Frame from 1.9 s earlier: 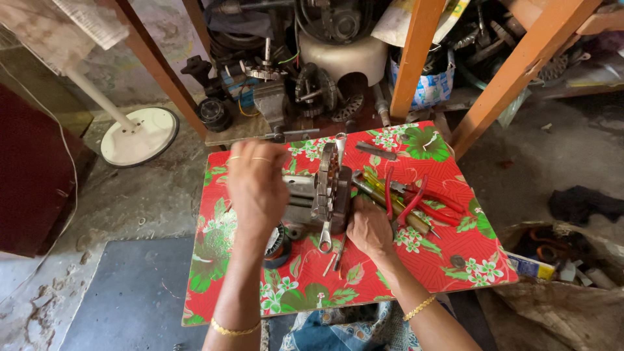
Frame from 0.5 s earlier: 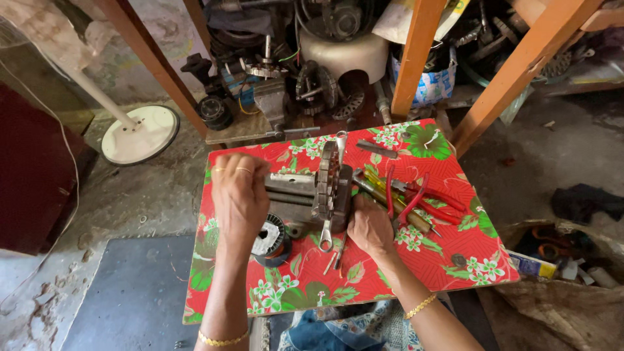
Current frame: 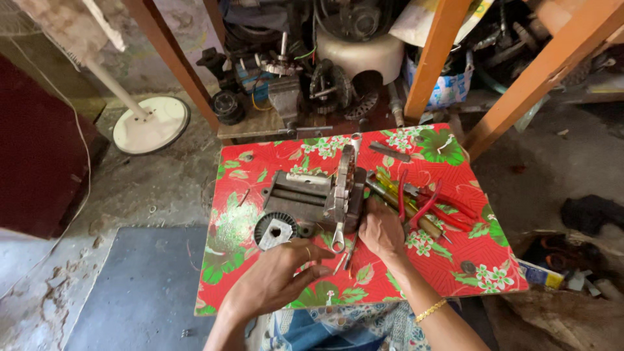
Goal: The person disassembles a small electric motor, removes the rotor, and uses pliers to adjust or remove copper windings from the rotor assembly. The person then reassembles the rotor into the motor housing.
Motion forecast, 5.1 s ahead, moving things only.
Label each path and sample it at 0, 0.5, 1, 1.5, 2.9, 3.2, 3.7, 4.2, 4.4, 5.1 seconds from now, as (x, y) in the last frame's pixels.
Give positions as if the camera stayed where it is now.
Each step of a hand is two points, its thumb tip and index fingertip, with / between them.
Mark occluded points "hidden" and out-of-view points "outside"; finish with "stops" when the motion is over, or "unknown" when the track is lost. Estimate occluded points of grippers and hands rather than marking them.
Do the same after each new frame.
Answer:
spool of copper wire: (276, 234) (287, 232) (242, 175) (303, 191) (274, 274) (266, 207) (290, 294) (245, 214) (270, 273) (281, 212)
small red-handled wire cutters: (412, 209) (412, 209) (413, 206) hidden (381, 241) stops
left hand: (313, 262)/(320, 251) (300, 252)/(290, 207) (265, 209)/(217, 167) (271, 210)/(282, 182) (284, 294)/(291, 230) (277, 246)/(263, 181) (258, 289)/(291, 234) (233, 232)/(228, 177) (263, 280)/(278, 220) (281, 244)/(264, 193)
right hand: (366, 218)/(370, 209) (367, 221)/(369, 213) (380, 208)/(385, 201) (340, 240)/(331, 152) (374, 208)/(371, 213) (344, 260)/(338, 257) (331, 231)/(327, 238) (296, 270)/(289, 273) (334, 233)/(333, 240) (316, 257)/(327, 269)

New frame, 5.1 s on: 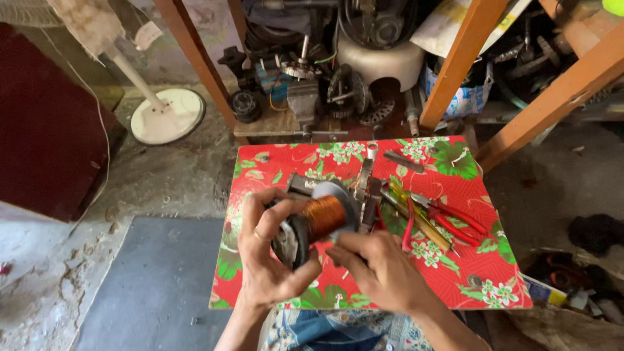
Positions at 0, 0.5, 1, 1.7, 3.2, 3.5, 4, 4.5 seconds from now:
spool of copper wire: (314, 222) (266, 234) (269, 229) (271, 240) stops
left hand: (304, 248)/(292, 199) (284, 239)/(260, 211) (293, 225)/(276, 211) (340, 244)/(338, 234) (348, 263)/(360, 256) (361, 226)/(368, 232) (333, 216)/(333, 209) (372, 221)/(372, 217)
right hand: (334, 260)/(343, 272) (315, 274)/(306, 264) (404, 209)/(404, 205) stops

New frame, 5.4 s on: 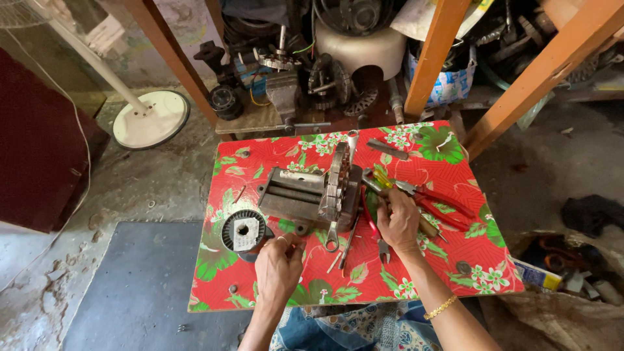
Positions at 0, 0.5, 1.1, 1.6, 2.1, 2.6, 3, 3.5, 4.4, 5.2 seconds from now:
left hand: (303, 244)/(299, 239) (318, 215)/(320, 199) (305, 170)/(299, 174) (307, 153)/(311, 162) (291, 213)/(289, 213) (319, 198)/(323, 198) (337, 207)/(334, 208) (278, 186)/(273, 192) (339, 203)/(337, 203) (298, 155)/(302, 164)

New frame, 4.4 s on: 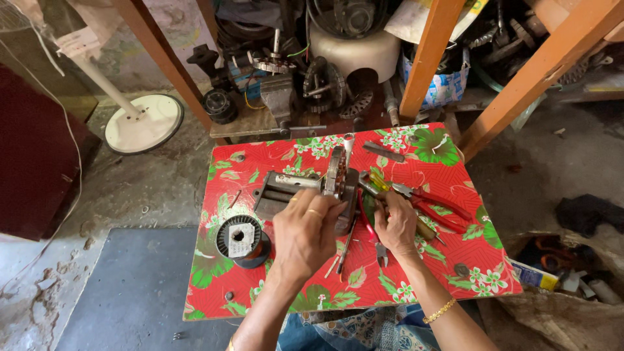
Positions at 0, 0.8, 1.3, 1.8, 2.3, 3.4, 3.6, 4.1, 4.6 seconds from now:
left hand: (336, 206)/(334, 205) (294, 157)/(299, 166) (283, 158)/(290, 166) (286, 195)/(289, 180) (317, 203)/(312, 204) (312, 195)/(317, 182) (312, 202)/(309, 202) (298, 163)/(300, 163) (291, 194)/(294, 175)

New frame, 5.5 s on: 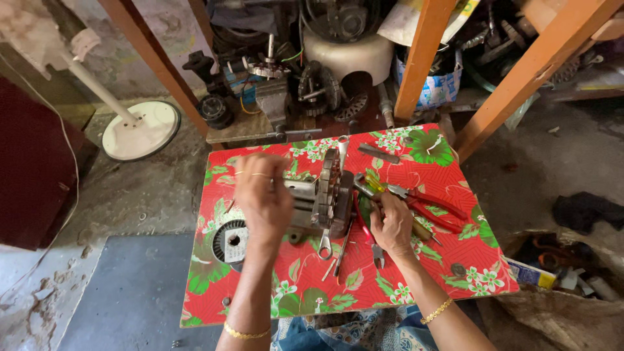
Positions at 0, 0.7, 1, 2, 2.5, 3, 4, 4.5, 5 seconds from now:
left hand: (282, 169)/(284, 167) (312, 204)/(315, 185) (308, 212)/(314, 201) (265, 181)/(263, 182) (309, 200)/(313, 185) (307, 213)/(312, 209) (256, 219)/(258, 219) (304, 218)/(311, 211) (322, 196)/(326, 192)

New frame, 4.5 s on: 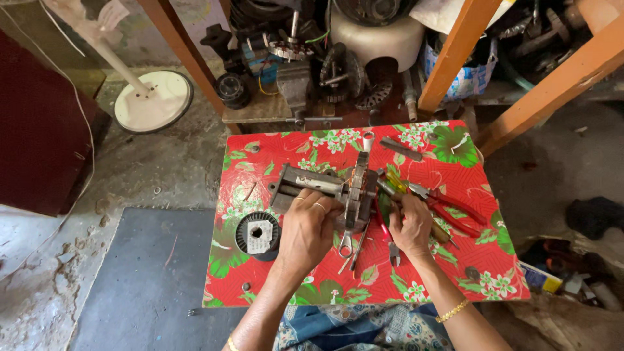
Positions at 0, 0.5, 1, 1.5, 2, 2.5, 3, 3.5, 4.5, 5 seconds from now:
left hand: (331, 213)/(338, 207) (354, 195)/(359, 192) (292, 208)/(290, 195) (332, 206)/(333, 202) (349, 201)/(348, 200) (301, 201)/(303, 185) (332, 203)/(336, 198) (344, 218)/(346, 216) (339, 202)/(341, 194) (352, 214)/(360, 205)

